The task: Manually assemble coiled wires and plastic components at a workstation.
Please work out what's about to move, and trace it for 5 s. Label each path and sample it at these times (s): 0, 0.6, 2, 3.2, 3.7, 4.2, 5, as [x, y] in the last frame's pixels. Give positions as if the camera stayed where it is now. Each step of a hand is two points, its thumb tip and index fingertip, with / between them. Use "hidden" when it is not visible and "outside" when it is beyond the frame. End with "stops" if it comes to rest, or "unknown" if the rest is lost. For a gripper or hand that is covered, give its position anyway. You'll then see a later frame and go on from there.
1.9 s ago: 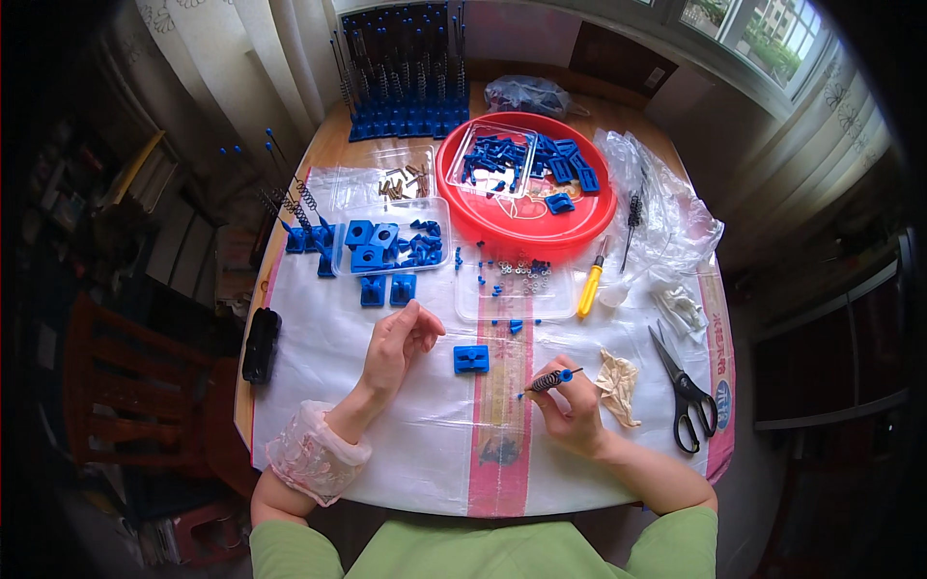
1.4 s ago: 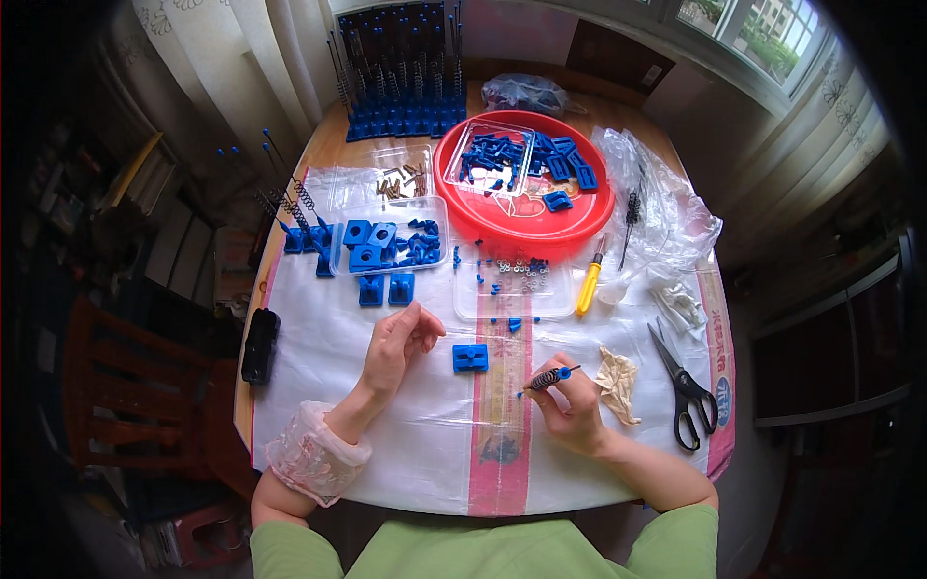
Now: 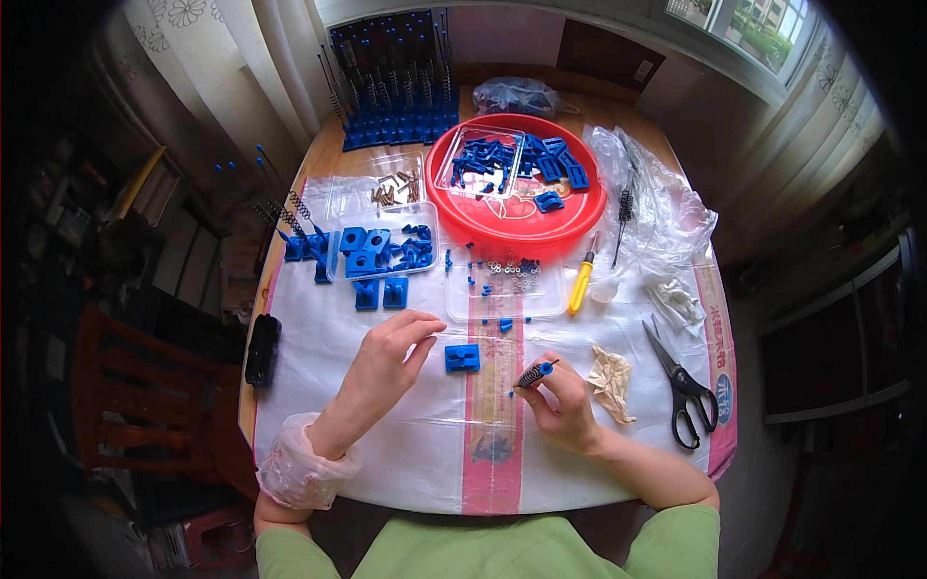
left hand: [432, 338]/[442, 327] [453, 283]/[468, 270] [475, 280]/[473, 279] [430, 321]/[444, 306] [429, 318]/[419, 315] [433, 319]/[421, 322] [430, 319]/[427, 314]

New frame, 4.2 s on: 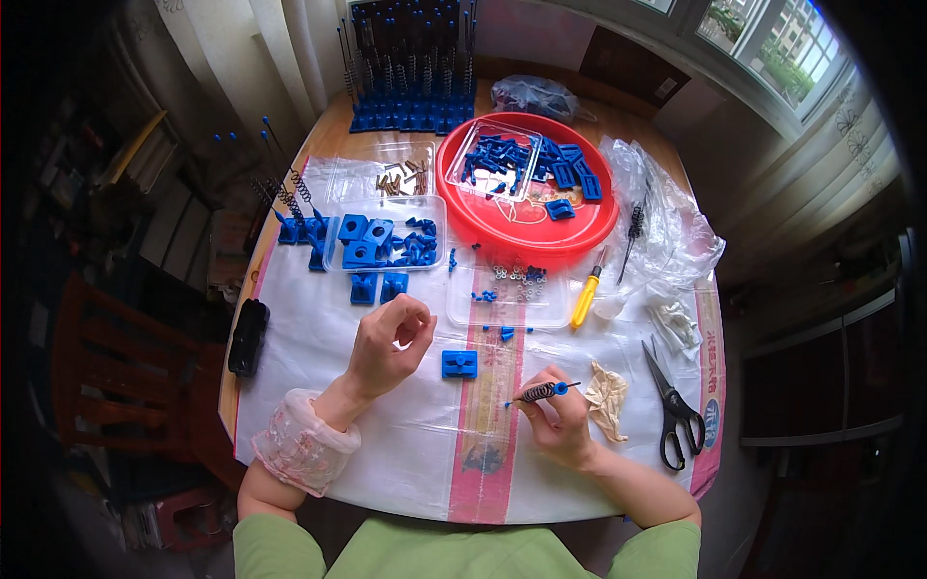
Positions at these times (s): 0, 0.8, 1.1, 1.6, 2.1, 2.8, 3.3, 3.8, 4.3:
bunch of tiny blue caps: [452, 259] [452, 259] [452, 259] hidden hidden hidden [449, 301] [448, 303] [449, 313]
left hand: [434, 321]/[422, 323] [431, 320]/[429, 315] [433, 315]/[438, 302] [448, 248]/[466, 237] [445, 243]/[460, 241] [445, 276]/[463, 278] [443, 269]/[452, 271] [436, 273]/[453, 274] [446, 270]/[465, 269]

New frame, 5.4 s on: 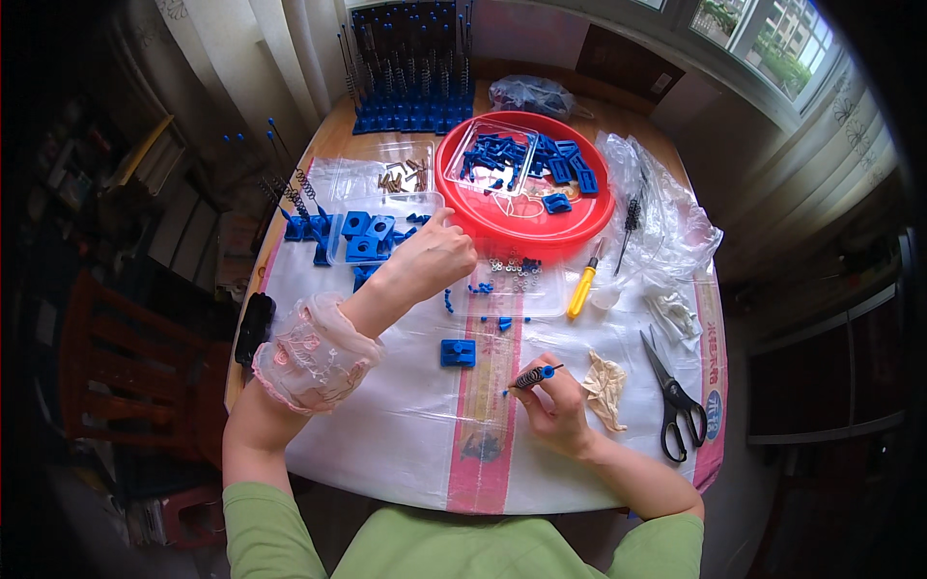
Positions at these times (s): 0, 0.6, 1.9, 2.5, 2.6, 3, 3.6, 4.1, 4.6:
coiled wire with blue ends: [530, 378] hidden [536, 376] [533, 375] [533, 375] [529, 374] [529, 352] [539, 357] [479, 320]
left hand: [451, 256]/[454, 259] [442, 279]/[448, 287] [435, 302]/[458, 289] [436, 309]/[459, 300] [452, 320]/[472, 309] [503, 378]/[523, 357] [479, 366]/[481, 352] [476, 370]/[474, 363] [423, 350]/[423, 342]

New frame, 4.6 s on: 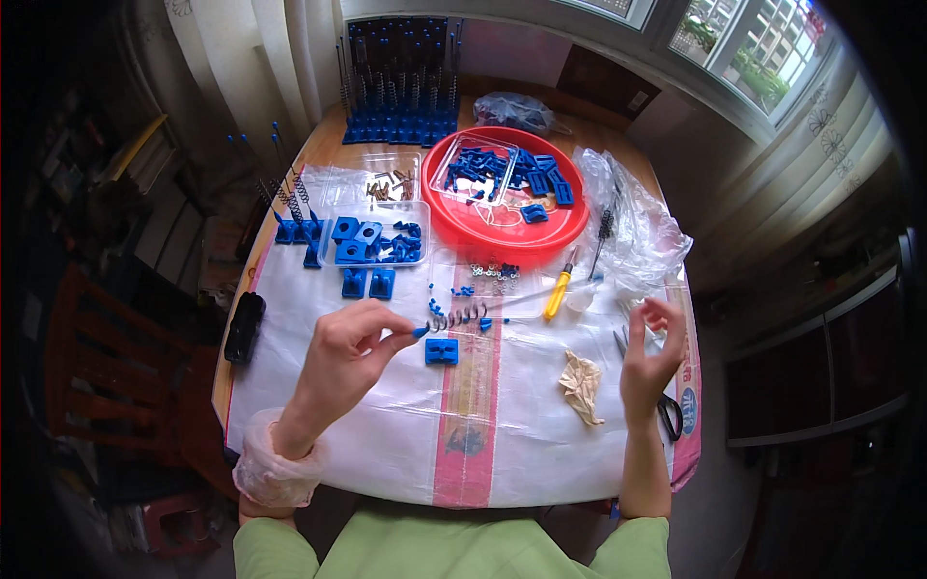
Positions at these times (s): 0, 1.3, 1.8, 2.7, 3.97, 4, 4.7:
coiled wire with blue ends: [463, 316] [481, 400] stops
small white glue bottle: [581, 298] [618, 307] [589, 322] [558, 342] stops
left hand: [410, 345]/[411, 336] [437, 366]/[434, 336] stops
right hand: [625, 316]/[642, 302] [626, 306]/[625, 296] [607, 313]/[593, 311] [571, 336]/[566, 333] stops

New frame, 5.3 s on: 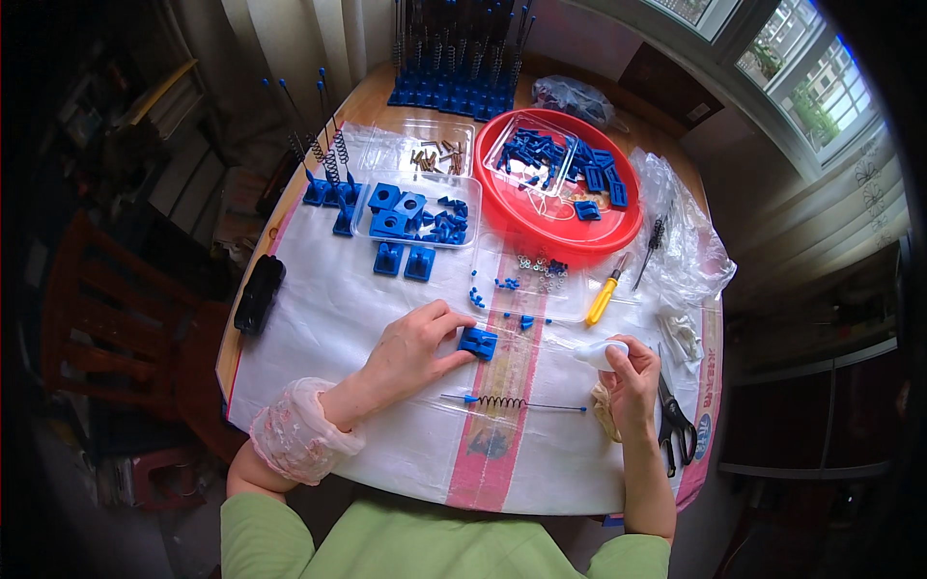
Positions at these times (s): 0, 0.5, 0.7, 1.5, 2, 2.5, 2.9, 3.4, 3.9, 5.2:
small white glue bottle: [598, 355] [598, 354] [597, 353] [599, 354] [598, 353] [624, 338] [642, 331] [637, 331] [618, 329] [616, 329]
right hand: [608, 349]/[605, 344] [609, 349]/[605, 344] [609, 349]/[606, 344] [608, 349]/[606, 343] [607, 350]/[604, 343] [637, 341]/[629, 328] [632, 339]/[641, 320] [621, 333]/[639, 319] [608, 334]/[617, 319] [681, 339]/[705, 313]

